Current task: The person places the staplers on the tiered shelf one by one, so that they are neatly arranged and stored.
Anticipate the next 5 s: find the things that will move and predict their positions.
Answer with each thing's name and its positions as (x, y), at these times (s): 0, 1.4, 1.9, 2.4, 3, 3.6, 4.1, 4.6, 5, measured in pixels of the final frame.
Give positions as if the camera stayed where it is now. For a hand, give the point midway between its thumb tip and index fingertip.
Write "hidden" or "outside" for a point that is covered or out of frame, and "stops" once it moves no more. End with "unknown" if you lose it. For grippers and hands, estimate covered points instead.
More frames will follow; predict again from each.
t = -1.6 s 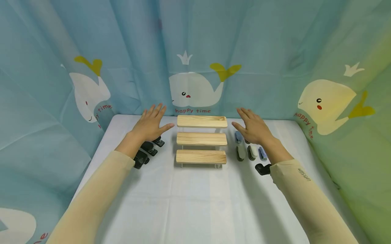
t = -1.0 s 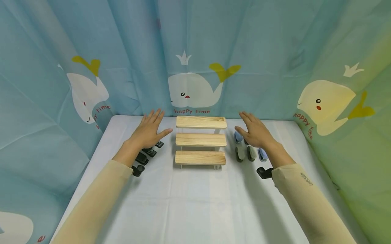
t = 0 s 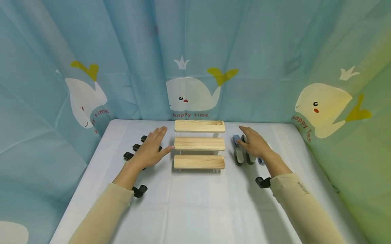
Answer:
left hand: (177, 137) (186, 158) (186, 160) stops

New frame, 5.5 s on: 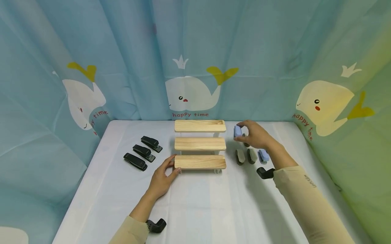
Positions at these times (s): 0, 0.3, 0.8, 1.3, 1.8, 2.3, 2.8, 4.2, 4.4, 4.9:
light blue mini stapler: (238, 131) (237, 130) (235, 125) (232, 123) (227, 122) (218, 121) (212, 120) (193, 121) (190, 121) (185, 121)
right hand: (243, 132) (243, 131) (240, 126) (237, 124) (232, 123) (224, 122) (218, 121) (198, 122) (195, 122) (190, 123)

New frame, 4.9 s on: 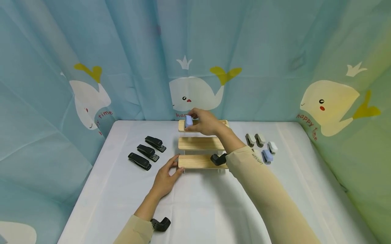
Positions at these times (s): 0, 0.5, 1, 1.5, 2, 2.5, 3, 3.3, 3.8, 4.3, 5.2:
right hand: (193, 122) (190, 122) (189, 122) (188, 122) (192, 121) (199, 121) (208, 121) (214, 120) (227, 119) (237, 120) (251, 126)

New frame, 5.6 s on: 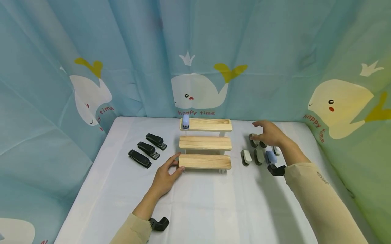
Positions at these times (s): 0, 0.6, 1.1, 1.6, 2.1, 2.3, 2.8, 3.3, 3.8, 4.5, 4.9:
cream mini stapler: (254, 140) (254, 140) (254, 140) (253, 139) (253, 138) (252, 139) (252, 138) (251, 136) (249, 133) (244, 127) (242, 124)
right hand: (259, 130) (262, 136) (262, 138) (261, 138) (259, 139) (259, 139) (258, 138) (257, 136) (254, 133) (250, 127) (248, 124)

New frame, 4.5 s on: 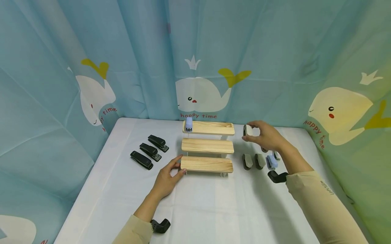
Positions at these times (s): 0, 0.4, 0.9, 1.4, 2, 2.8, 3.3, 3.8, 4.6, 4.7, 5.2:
cream mini stapler: (247, 131) (245, 127) (240, 125) (235, 123) (227, 122) (217, 122) (210, 122) (206, 122) (201, 123) stops
right hand: (252, 130) (250, 127) (245, 125) (239, 124) (232, 123) (220, 123) (214, 123) (209, 123) (204, 124) stops

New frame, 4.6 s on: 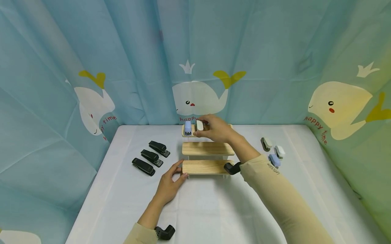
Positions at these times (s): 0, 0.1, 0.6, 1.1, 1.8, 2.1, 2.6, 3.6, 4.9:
right hand: (203, 126) (203, 127) (202, 126) (202, 126) (208, 126) (213, 125) (221, 125) (242, 127) (253, 147)

